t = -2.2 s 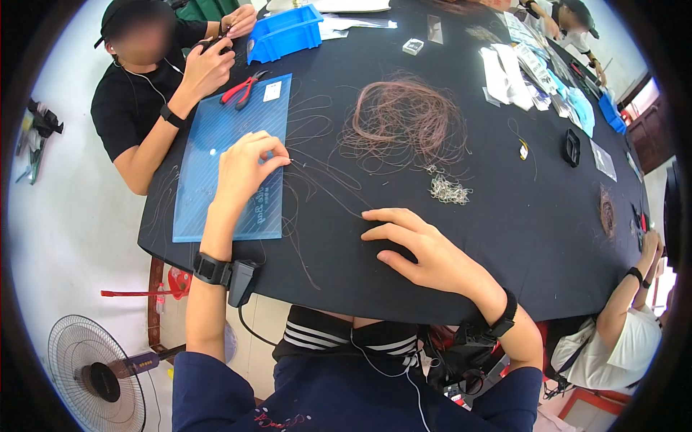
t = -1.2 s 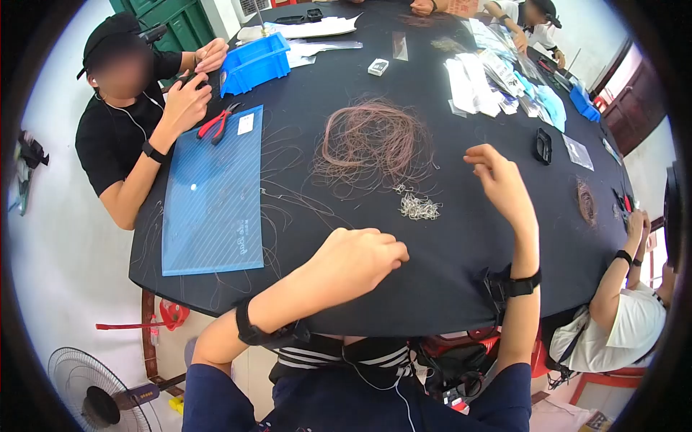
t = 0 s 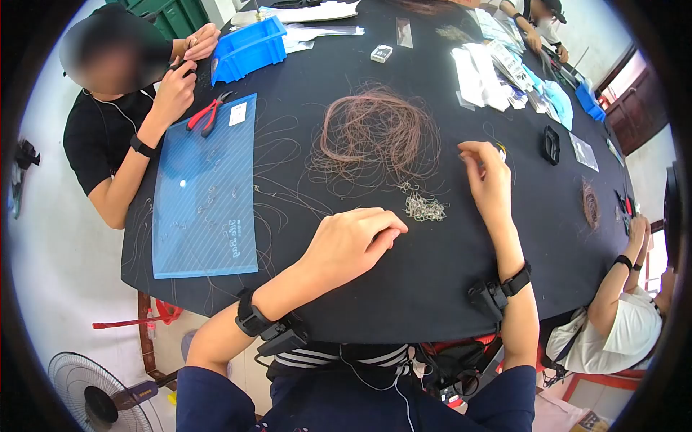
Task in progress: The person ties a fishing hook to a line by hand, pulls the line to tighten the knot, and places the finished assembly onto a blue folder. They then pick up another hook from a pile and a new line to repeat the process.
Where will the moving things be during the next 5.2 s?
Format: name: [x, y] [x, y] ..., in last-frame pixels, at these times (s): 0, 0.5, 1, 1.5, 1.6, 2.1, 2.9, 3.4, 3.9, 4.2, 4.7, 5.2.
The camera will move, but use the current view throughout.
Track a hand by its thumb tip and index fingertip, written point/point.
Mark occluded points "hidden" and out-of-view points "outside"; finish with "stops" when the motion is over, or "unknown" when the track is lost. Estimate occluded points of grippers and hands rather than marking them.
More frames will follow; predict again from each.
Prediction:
thin brown fishing line: hidden hidden hidden [458, 156] [458, 156] [458, 156] [464, 158] [469, 159] [470, 160] [464, 169] [406, 216] [400, 214]
left hand: [391, 231]/[400, 229] [393, 232]/[399, 231] [395, 234]/[401, 233] [395, 233]/[403, 232] [394, 233]/[402, 232] [395, 239]/[403, 236] [398, 246]/[402, 242] [397, 248]/[405, 243] [399, 250]/[405, 247] [398, 231]/[411, 207] [398, 234]/[400, 224] [390, 227]/[394, 222]
right hand: [469, 158]/[465, 148] [481, 178]/[473, 161] [470, 166]/[475, 167] [479, 155]/[474, 162] [479, 161]/[475, 157] [470, 179]/[466, 167] [475, 166]/[476, 161] [479, 169]/[482, 166] [476, 164]/[480, 162] [468, 169]/[466, 172] [411, 228]/[404, 235] [406, 233]/[403, 228]

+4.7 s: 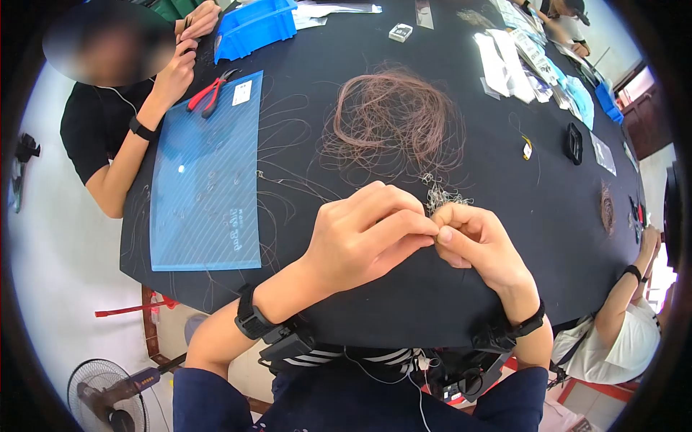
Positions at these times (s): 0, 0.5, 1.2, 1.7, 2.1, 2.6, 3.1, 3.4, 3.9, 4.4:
thin brown fishing line: [432, 216] [427, 213] [428, 221] [430, 219] [428, 216] [426, 215] [457, 239] [502, 267] [422, 274] [415, 286]
small silver fishing hook: hidden hidden hidden hidden hidden hidden hidden hidden [435, 198] [419, 212]
left hand: [422, 235]/[427, 226] [414, 228]/[420, 224] [418, 241]/[425, 234] [421, 250]/[425, 240] [424, 252]/[428, 236] [422, 249]/[428, 236] [425, 261]/[431, 255] [426, 367]/[414, 360] [410, 234]/[435, 200] [410, 222]/[409, 210]
right hand: [437, 230]/[428, 237] [433, 237]/[429, 230] [431, 249]/[440, 239] [435, 248]/[446, 239] [438, 249]/[451, 239] [436, 246]/[445, 237] [475, 215]/[481, 211] [558, 157]/[549, 154] [551, 168]/[547, 167] [467, 211]/[469, 206]

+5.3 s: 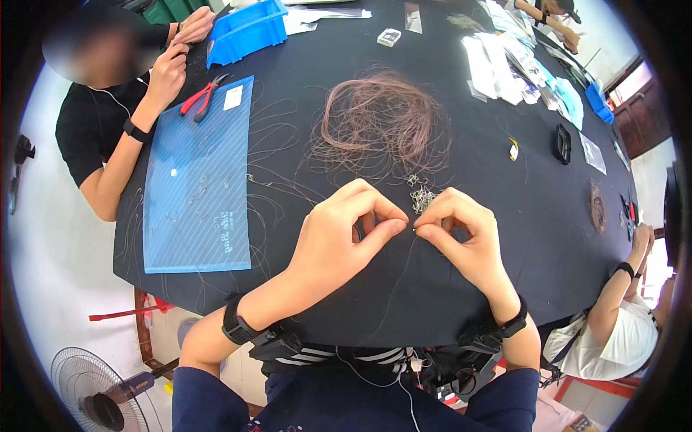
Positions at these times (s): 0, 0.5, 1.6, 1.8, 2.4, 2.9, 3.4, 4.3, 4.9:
thin brown fishing line: [394, 289] [393, 295] [394, 293] [391, 297] [389, 301] [390, 299] [388, 302] [390, 301] [457, 229]
small silver fishing hook: [408, 222] [424, 221] [418, 229] [420, 235] [424, 236] [424, 236] [425, 237] [421, 245] [410, 230]
left hand: [395, 226]/[395, 220] [406, 238]/[424, 221] [398, 228]/[407, 220] [405, 236]/[411, 226] [402, 223]/[429, 225] [412, 227]/[424, 237] [414, 239]/[411, 234] [404, 253]/[406, 239] [396, 236]/[394, 228]
right hand: [418, 231]/[420, 224] [424, 220]/[421, 217] [421, 236]/[425, 225] [420, 241]/[428, 226] [428, 230]/[433, 227] [427, 235]/[433, 228] [426, 240]/[432, 232] [431, 220]/[423, 172] [583, 177]/[568, 207]

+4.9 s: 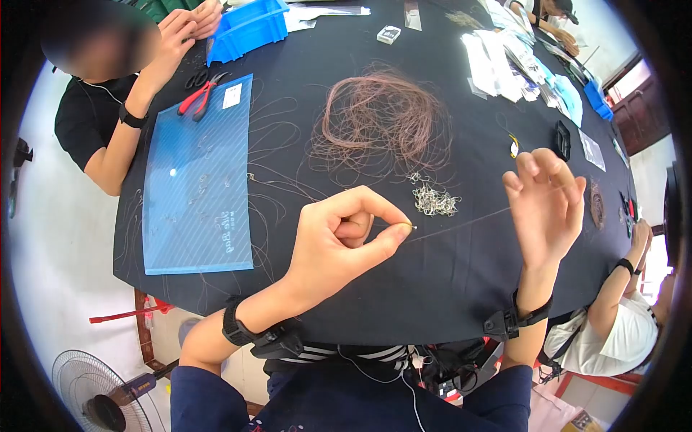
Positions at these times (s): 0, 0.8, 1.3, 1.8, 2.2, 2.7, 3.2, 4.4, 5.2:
thin brown fishing line: [460, 226] [446, 263] [429, 239] [426, 236] [424, 241] [412, 239] [424, 237] [428, 244] [420, 252]
small silver fishing hook: [413, 227] [418, 236] [420, 241] [424, 243] [424, 248] [409, 226] [407, 223] [422, 259] [418, 254]
left hand: [399, 233]/[397, 225] [382, 316]/[383, 311] [402, 246]/[411, 234] [405, 248]/[412, 240] [404, 251]/[411, 246] [392, 231]/[395, 228] [386, 225]/[393, 223] [402, 261]/[409, 257] [398, 255]/[406, 250]
right hand: [584, 174]/[570, 203] [511, 175]/[488, 162] [442, 227]/[450, 208] [430, 240]/[434, 226] [426, 241]/[431, 230] [405, 271]/[411, 262] [433, 257]/[440, 249] [434, 233]/[437, 223] [424, 261]/[427, 248]

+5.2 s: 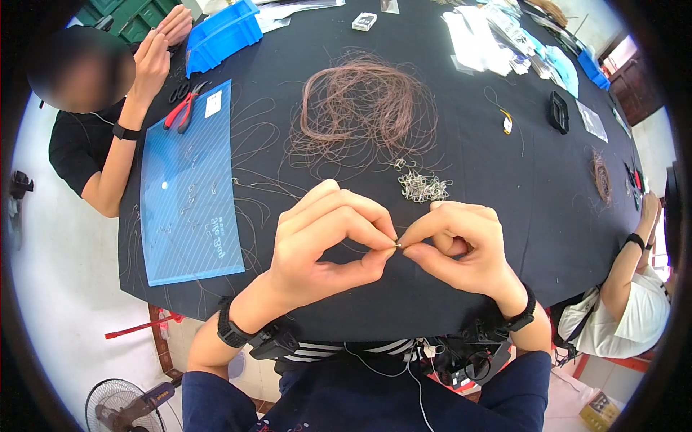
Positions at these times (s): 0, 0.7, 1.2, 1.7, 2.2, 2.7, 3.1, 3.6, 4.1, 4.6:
thin brown fishing line: [399, 244] [409, 243] [386, 245] [398, 217] [398, 252] [404, 250] [400, 253] [399, 237] [408, 226] [390, 237]
small silver fishing hook: [397, 246] [402, 251] [391, 231] [410, 262] [398, 233] [417, 281] [396, 230] [404, 239] [411, 248] [384, 211]
left hand: [377, 248]/[381, 244] [379, 254]/[383, 251] [373, 236]/[372, 232] [391, 263]/[396, 261] [381, 236]/[381, 235] [400, 278]/[400, 279] [381, 238]/[381, 237] [393, 264]/[399, 267] [384, 251]/[394, 251] [369, 217]/[366, 221]
right hand: [405, 253]/[405, 239] [415, 236]/[416, 227] [384, 272]/[384, 266] [419, 233]/[420, 227] [399, 288]/[401, 282] [403, 245]/[402, 240] [412, 279]/[412, 277] [395, 252]/[396, 246] [424, 246]/[425, 246] [401, 264]/[398, 259]

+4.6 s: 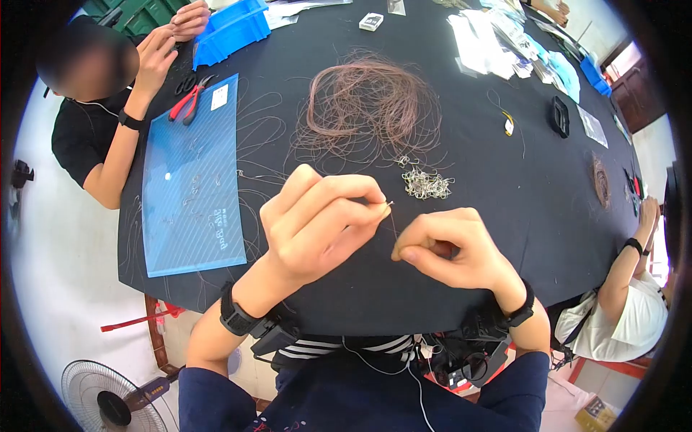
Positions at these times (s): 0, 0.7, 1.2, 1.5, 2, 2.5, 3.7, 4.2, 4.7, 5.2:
thin brown fishing line: [395, 229] [397, 234] [408, 225] [414, 244] [427, 232] [399, 226] [419, 241] [421, 251] [357, 195] [353, 203]
small silver fishing hook: [389, 203] [395, 213] [429, 277] [413, 246] [421, 251] [394, 204] [412, 238] [423, 257] [331, 151] [333, 153]
left hand: [374, 209]/[372, 212] [377, 215]/[375, 216] [413, 271]/[407, 271] [396, 244]/[393, 248] [400, 249]/[399, 248] [373, 199]/[375, 207] [387, 237]/[398, 233] [410, 249]/[408, 248] [317, 140]/[330, 140] [321, 147]/[328, 151]
right hand: [405, 257]/[402, 251] [400, 259]/[397, 259] [419, 228]/[418, 227] [400, 253]/[398, 248] [427, 257]/[428, 257] [405, 258]/[402, 257] [415, 266]/[417, 270] [396, 235]/[397, 236] [388, 242]/[370, 234] [384, 253]/[363, 246]

